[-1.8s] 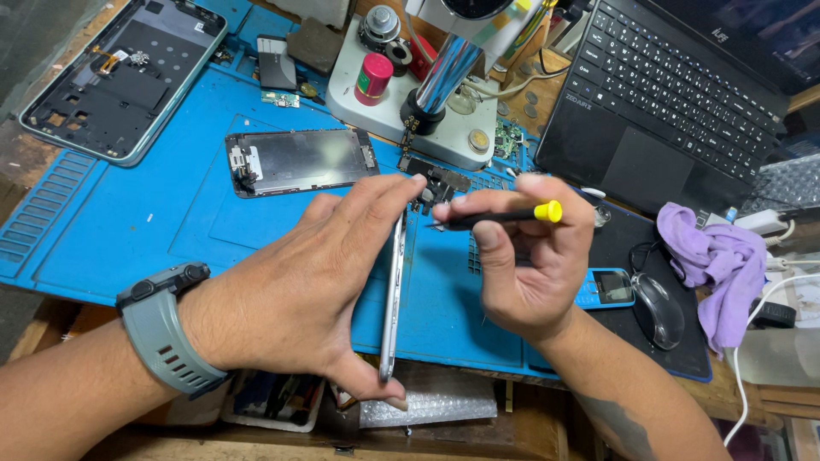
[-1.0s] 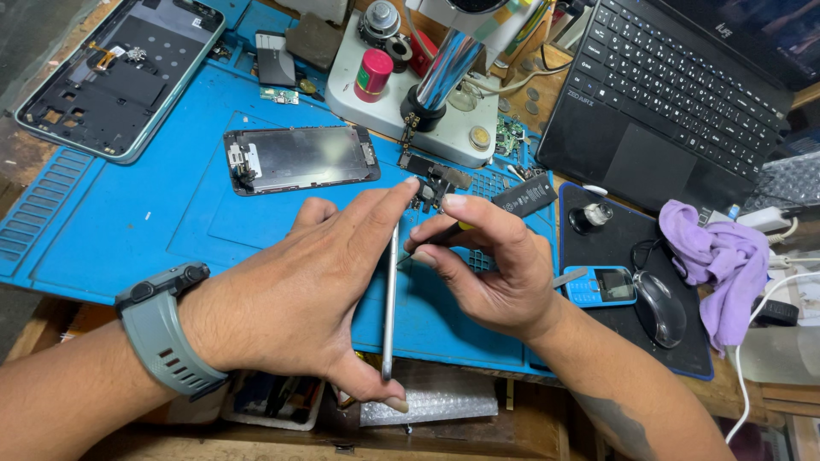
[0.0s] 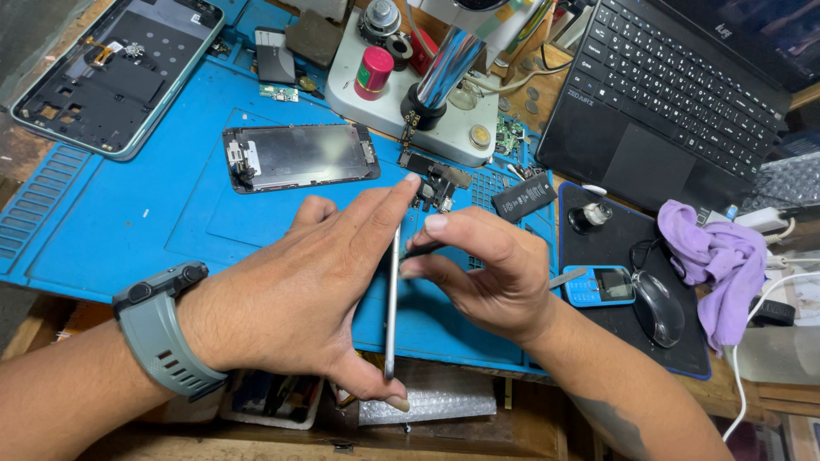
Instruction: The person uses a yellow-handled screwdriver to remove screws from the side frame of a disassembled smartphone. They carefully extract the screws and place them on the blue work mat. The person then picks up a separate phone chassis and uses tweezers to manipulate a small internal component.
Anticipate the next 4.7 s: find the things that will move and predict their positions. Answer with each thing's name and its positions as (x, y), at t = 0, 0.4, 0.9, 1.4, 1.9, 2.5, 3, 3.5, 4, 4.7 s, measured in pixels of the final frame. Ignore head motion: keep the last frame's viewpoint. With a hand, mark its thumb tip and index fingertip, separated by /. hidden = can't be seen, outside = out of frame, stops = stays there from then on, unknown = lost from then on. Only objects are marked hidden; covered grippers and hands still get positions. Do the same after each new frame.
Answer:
black screwdriver with yellow cap: (425, 247) (413, 242) (435, 234) (416, 245) (416, 246) (424, 246) (420, 239) (439, 227) (457, 228) (439, 245)
right hand: (409, 268)/(431, 226) (412, 251)/(413, 225) (412, 232)/(427, 203) (423, 255)/(422, 224) (403, 271)/(417, 225) (408, 252)/(419, 218) (424, 254)/(421, 213) (427, 244)/(447, 184) (441, 248)/(483, 184) (423, 259)/(454, 219)

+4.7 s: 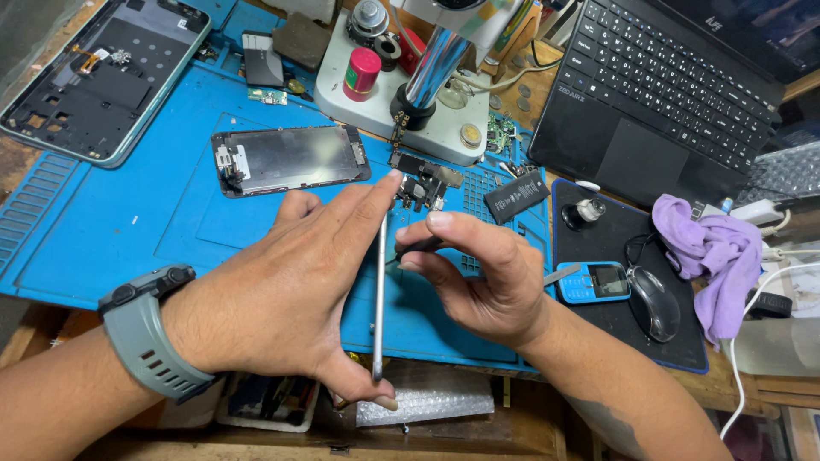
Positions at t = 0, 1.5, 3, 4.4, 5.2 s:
black screwdriver with yellow cap: (424, 245) (410, 244) (417, 229) (476, 206) (472, 186)
left hand: (385, 408)/(387, 176) (379, 409)/(385, 176) (379, 410)/(385, 175) (381, 411)/(396, 159) (382, 406)/(398, 153)
right hand: (410, 259)/(437, 218) (400, 254)/(411, 217) (405, 250)/(428, 181) (480, 212)/(486, 190) (486, 179)/(483, 168)

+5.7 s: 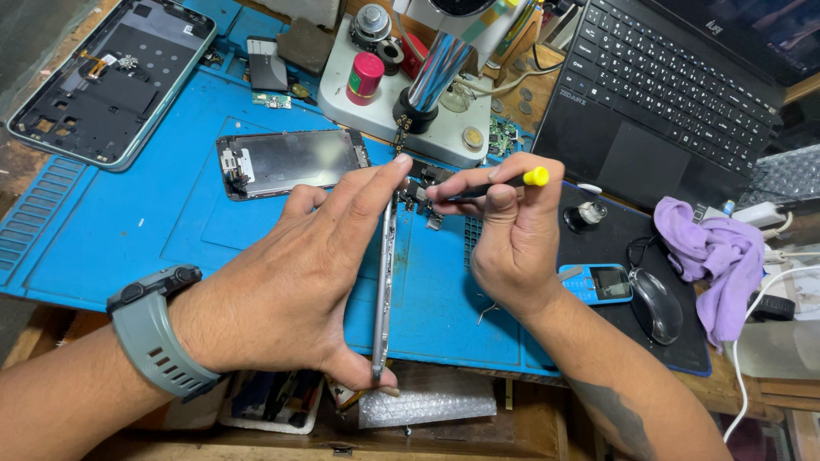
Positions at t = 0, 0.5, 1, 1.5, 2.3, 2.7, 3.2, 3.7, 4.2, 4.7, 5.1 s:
black screwdriver with yellow cap: (479, 191) (477, 194) (465, 218) (433, 227) (418, 236) (404, 244) (425, 224) (420, 234) (415, 238) (413, 243) (421, 235)
silver phone chassis: (384, 284) (383, 286) (381, 300) stops
left hand: (381, 404)/(396, 158) (381, 402)/(398, 156) (371, 415)/(396, 181) (374, 418)/(393, 188) (378, 417)/(392, 189) stops
right hand: (496, 186)/(497, 173) (495, 188)/(490, 177) (459, 234)/(505, 181) (423, 243)/(450, 196) (408, 250)/(420, 217) (411, 252)/(409, 222) (413, 236)/(423, 201) (404, 243)/(416, 208) (409, 253)/(424, 217) (398, 265)/(419, 220) (401, 249)/(422, 208)

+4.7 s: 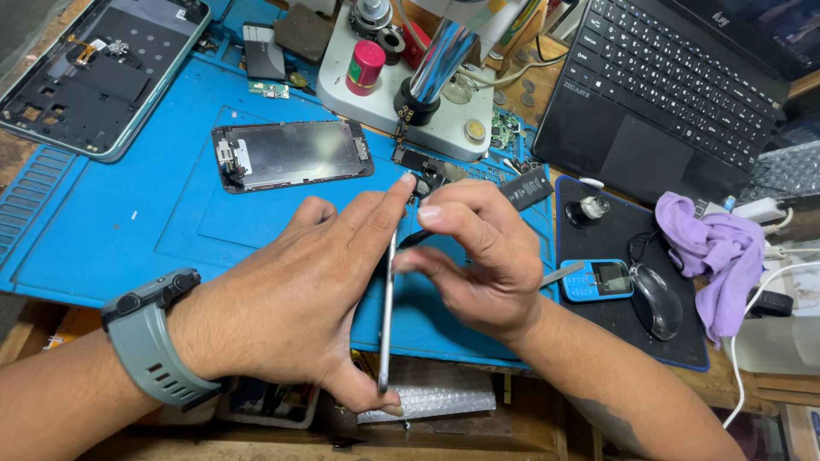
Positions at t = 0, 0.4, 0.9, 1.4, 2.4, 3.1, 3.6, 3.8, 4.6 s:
black screwdriver with yellow cap: (418, 237) (427, 229) (418, 233) (423, 227) (501, 168) (498, 170) (491, 189) (491, 192) (488, 231)
silver phone chassis: (387, 300) (389, 299) (388, 300) (387, 301) (392, 284) (400, 277) (398, 276) (399, 277) (378, 299)
left hand: (383, 408)/(399, 181) (384, 411)/(399, 179) (385, 411)/(401, 175) (381, 409)/(398, 176) (391, 403)/(393, 155) (401, 397)/(397, 145) (397, 386)/(403, 149) (395, 388)/(407, 153) (355, 409)/(398, 159)
right hand: (402, 259)/(425, 213) (406, 243)/(428, 201) (400, 255)/(423, 205) (404, 250)/(433, 190) (501, 164)/(507, 151) (499, 176)/(508, 167) (495, 192)/(520, 167) (494, 192)/(523, 168) (429, 297)/(459, 183)

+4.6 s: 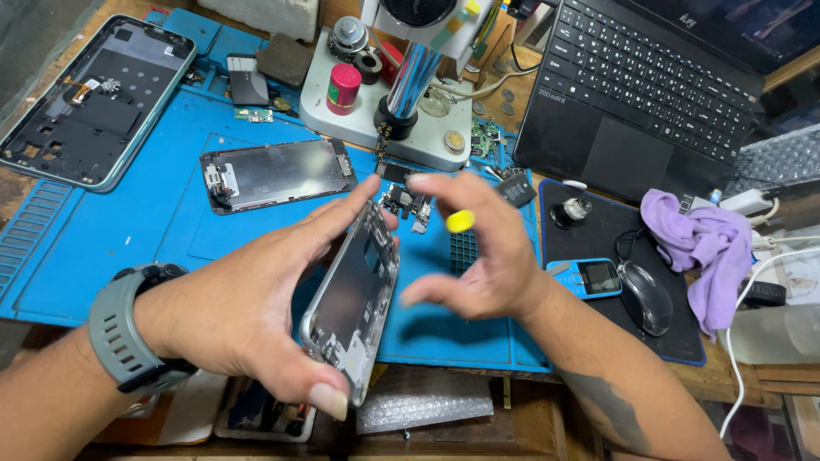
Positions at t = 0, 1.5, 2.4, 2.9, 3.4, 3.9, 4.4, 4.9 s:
black screwdriver with yellow cap: (459, 233) (468, 205) (402, 245) (394, 251) (391, 252) (389, 254) (384, 245) (381, 246)
silver phone chassis: (354, 302) (362, 231) (346, 231) (345, 241) (341, 237) (340, 230) (341, 223) (351, 228)
left hand: (333, 407)/(369, 171) (385, 312)/(382, 149) (356, 311)/(368, 194) (342, 314)/(359, 215) (338, 306)/(356, 208) (334, 300)/(353, 195) (350, 301)/(357, 187) (342, 289)/(363, 182)
right hand: (408, 300)/(428, 190) (452, 217)/(468, 184) (399, 256)/(416, 210) (395, 260)/(414, 221) (391, 258)/(409, 220) (392, 257)/(397, 225) (382, 251)/(379, 216) (386, 259)/(376, 219)

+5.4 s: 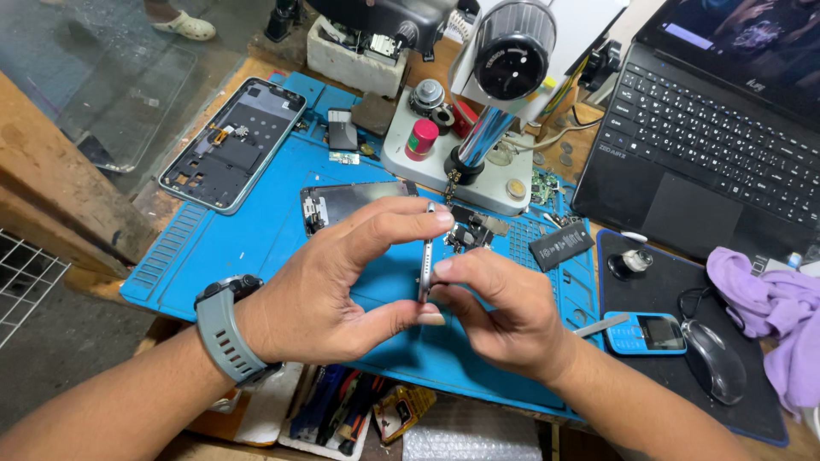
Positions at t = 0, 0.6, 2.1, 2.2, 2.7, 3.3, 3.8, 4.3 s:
black screwdriver with yellow cap: (439, 282) (444, 283) (442, 284) (453, 273) (449, 273) (444, 280) (446, 281) (492, 253)
left hand: (406, 309)/(441, 222) (414, 312)/(444, 223) (426, 318)/(449, 225) (427, 317)/(447, 222) (425, 319)/(448, 221) (420, 319)/(443, 224) (422, 320)/(446, 226) (423, 326)/(448, 234)
right hand: (445, 290)/(440, 266) (442, 293)/(445, 265) (450, 286)/(446, 266) (453, 286)/(451, 252) (444, 289)/(452, 251) (443, 291)/(444, 262) (450, 292)/(447, 261) (486, 265)/(515, 214)

